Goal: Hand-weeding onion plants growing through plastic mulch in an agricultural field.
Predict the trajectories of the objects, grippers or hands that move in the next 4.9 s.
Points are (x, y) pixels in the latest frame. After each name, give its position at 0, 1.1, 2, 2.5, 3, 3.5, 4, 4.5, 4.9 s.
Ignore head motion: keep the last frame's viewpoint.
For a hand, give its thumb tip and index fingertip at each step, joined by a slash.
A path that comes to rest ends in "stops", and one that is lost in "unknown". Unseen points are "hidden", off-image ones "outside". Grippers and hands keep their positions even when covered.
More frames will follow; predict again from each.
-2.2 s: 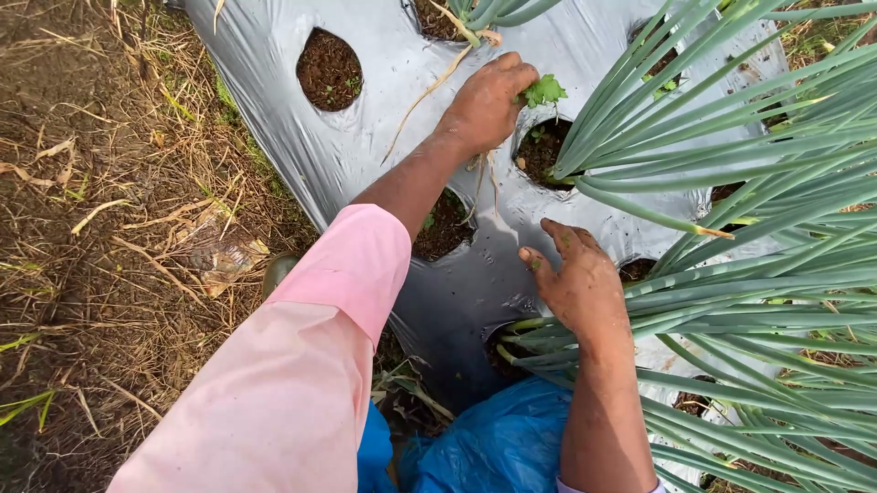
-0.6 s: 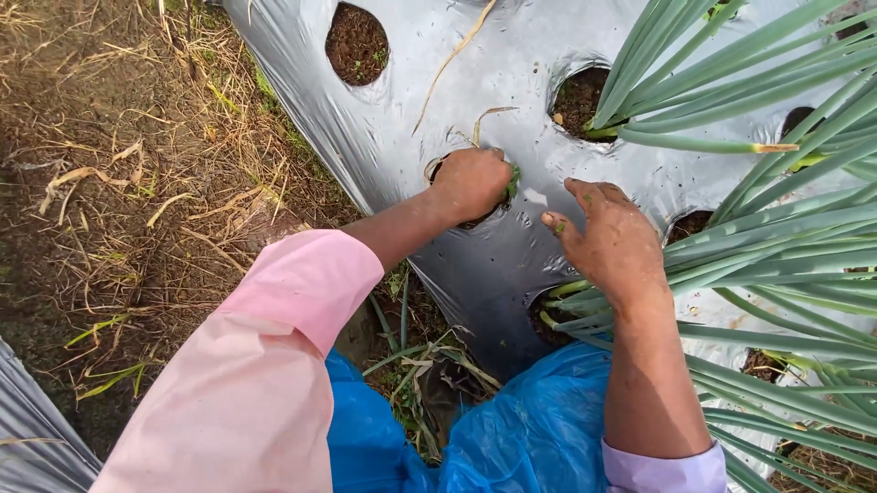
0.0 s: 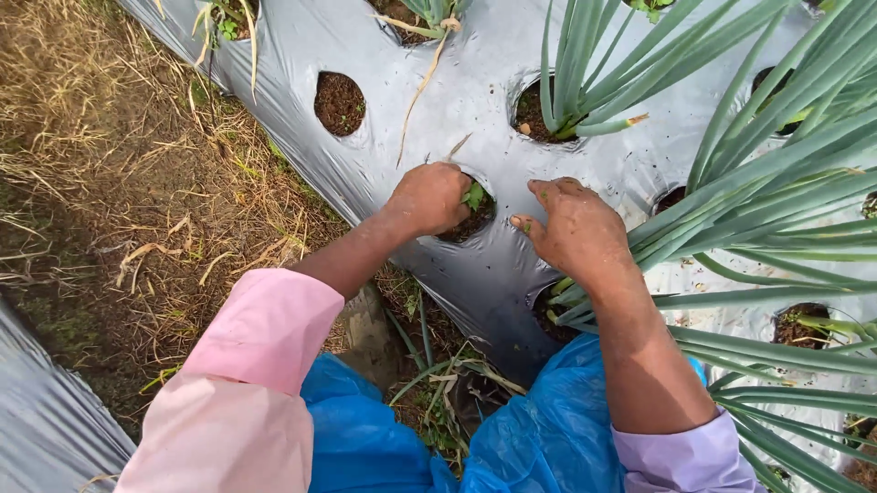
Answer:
bunch of withered onion leaves: (426, 77) (426, 77) (465, 46) (472, 69) (451, 49) (482, 56) (474, 56) (466, 60) (478, 46)
left hand: (459, 209)/(454, 204) (382, 236)/(388, 222) (413, 51)/(452, 15) (420, 41)/outside (415, 66)/(431, 43) (425, 58)/(420, 35) (426, 65)/(423, 30) (425, 54)/(422, 20) (414, 35)/outside
right hand: (518, 217)/(533, 184) (526, 188)/(548, 167) (451, 35)/(454, 30) (451, 80)/(453, 81) (463, 23)/(469, 32) (459, 33)/(459, 45) (493, 24)/(498, 18) (487, 9)/outside (461, 25)/(473, 40)

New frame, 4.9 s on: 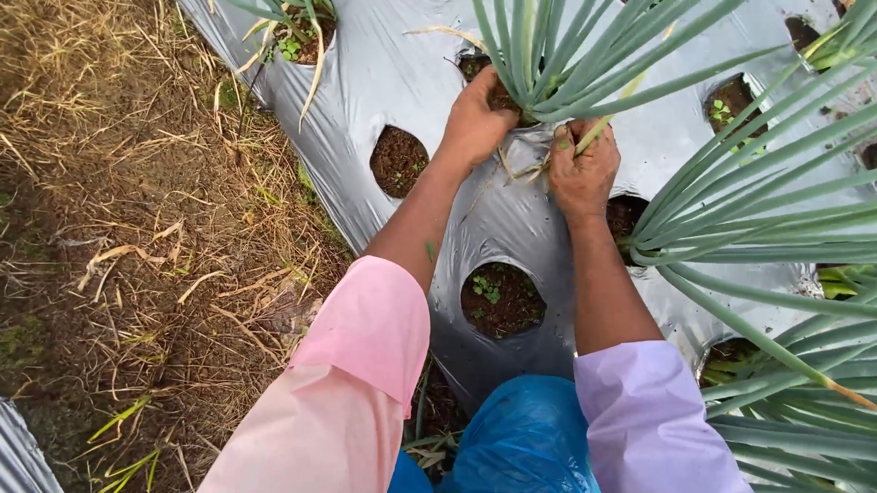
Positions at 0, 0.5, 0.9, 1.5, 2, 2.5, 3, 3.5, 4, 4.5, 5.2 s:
bunch of withered onion leaves: (573, 148) (551, 150) (560, 146) (536, 144) (547, 143) (550, 144) (541, 145) (524, 146) stops
pale yellow-green onion leaf: hidden hidden (525, 7) (525, 7) (525, 7) (525, 7) (525, 7) (525, 7) (530, 5) (430, 23) (412, 26)
left hand: (509, 121)/(524, 75) (516, 86)/(528, 70) (518, 98)/(534, 62) (514, 70)/(507, 72) (513, 75)/(516, 45) (515, 82)/(511, 68) (521, 83)/(536, 52) (505, 82)/(529, 52) (539, 95)/(544, 77) (504, 80)/(511, 76) (431, 72)/(443, 61)
right hand: (565, 127)/(569, 141) (552, 133)/(545, 121) (550, 139)/(548, 113) (529, 132)/(524, 105) (540, 136)/(531, 110) (543, 134)/(536, 106) (542, 139)/(524, 115) (532, 144)/(528, 101) (530, 151)/(531, 107) (532, 149)/(529, 103) (534, 159)/(523, 121)

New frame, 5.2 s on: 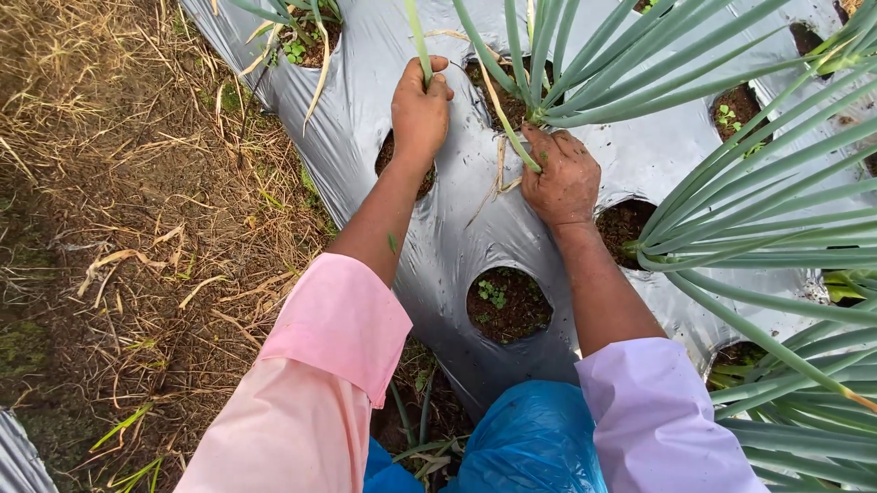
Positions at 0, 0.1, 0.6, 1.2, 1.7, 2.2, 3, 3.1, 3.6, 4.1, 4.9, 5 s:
bunch of withered onion leaves: (526, 159) (530, 157) (523, 153) (521, 153) (597, 147) (606, 132) (578, 136) (564, 129) (549, 155) (361, 418) hidden hidden
pale yellow-green onion leaf: (418, 34) (443, 37) (580, 21) (465, 15) (561, 199) (403, 100) (443, 174) (445, 174) (432, 176) (378, 248) (314, 421) (314, 421)
left hand: (433, 78)/(445, 66) (455, 80)/(453, 55) (516, 97)/(536, 88) (481, 53)/(468, 71) (528, 178)/(519, 128) (483, 159)/(480, 166) (492, 230)/(487, 239) (497, 233)/(485, 245) (480, 245)/(468, 257) (380, 362)/(353, 376) outside/(328, 454) outside
right hand: (538, 165)/(526, 127) (536, 165)/(527, 124) (538, 144)/(531, 128) (537, 161)/(533, 131) (632, 136)/(621, 127) (621, 110)/(625, 108) (593, 110)/(597, 121) (579, 123)/(600, 90) (539, 176)/(545, 170) (378, 470)/(403, 461) outside/(337, 451) outside/(328, 451)

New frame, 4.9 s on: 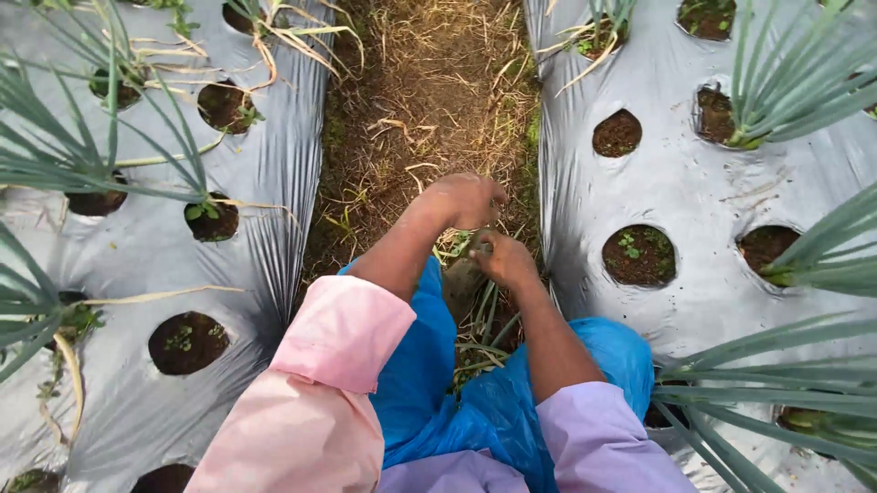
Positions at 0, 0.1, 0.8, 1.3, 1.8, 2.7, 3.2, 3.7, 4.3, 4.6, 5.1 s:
small dry leaf scrap: hidden hidden (59, 431) (59, 431) (59, 431) (63, 477) (85, 482) (65, 490) outside outside hidden
left hand: (496, 213)/(503, 208) (488, 218)/(496, 213) (170, 447)/(182, 453) outside outside outside outside outside outside outside outside
right hand: (471, 254)/(481, 243) (465, 255)/(474, 243) (416, 240)/(415, 233) (285, 231)/(278, 226) outside/(11, 491) (65, 490)/(78, 470) outside/(79, 484) outside/(58, 492) outside outside outside

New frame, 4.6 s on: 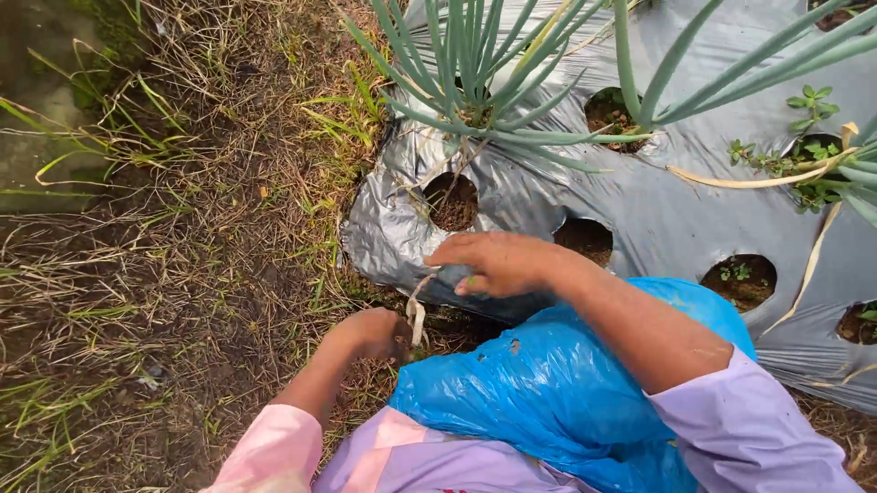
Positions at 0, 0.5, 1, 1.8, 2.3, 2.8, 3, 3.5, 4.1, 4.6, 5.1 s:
thin dry stalk: (415, 196) (416, 189) (324, 219) hidden hidden hidden hidden hidden hidden hidden hidden
long-bladed grass clump: (354, 110) (354, 110) (354, 110) (354, 110) (356, 82) (305, 114) (303, 109) (298, 97) (185, 154) (251, 135) (251, 135)
slender grass tuft: hidden hidden hidden hidden hidden hidden hidden hidden (321, 161) (322, 126) (315, 112)
left hand: (410, 356)/(409, 346) (405, 185)/(413, 178) (299, 238)/(310, 236) (365, 177)/(350, 163) (378, 123)/(377, 129) (351, 127)/(361, 138) (351, 123)/(359, 136) (338, 123)/(349, 133) (231, 182)/(243, 182) (363, 146)/(352, 140) (352, 143)/(362, 146)
right hand: (453, 292)/(429, 264) (472, 231)/(466, 216) (475, 225)/(473, 205) (446, 188)/(435, 149) (442, 185)/(440, 135) (437, 195)/(437, 136) (433, 200)/(436, 134) (433, 202)/(437, 138) (443, 209)/(441, 140) (439, 201)/(438, 138) (434, 201)/(435, 136)

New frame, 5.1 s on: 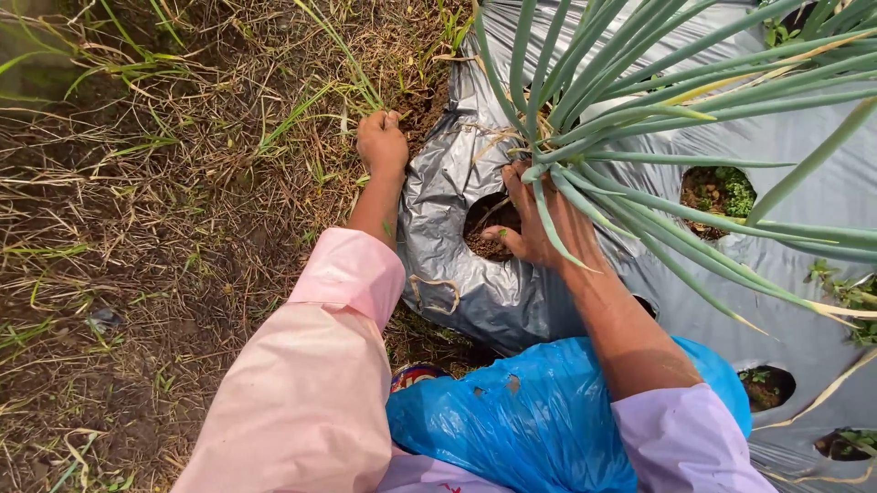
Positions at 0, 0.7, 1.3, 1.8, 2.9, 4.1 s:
slender grass tuft: (354, 66) (195, 132) (159, 135) stops
left hand: (388, 115)/(398, 120) (290, 141)/(252, 152) (372, 129)/(373, 151) (311, 181)/(274, 166) (313, 219)/(302, 212) (363, 189)/(356, 189)

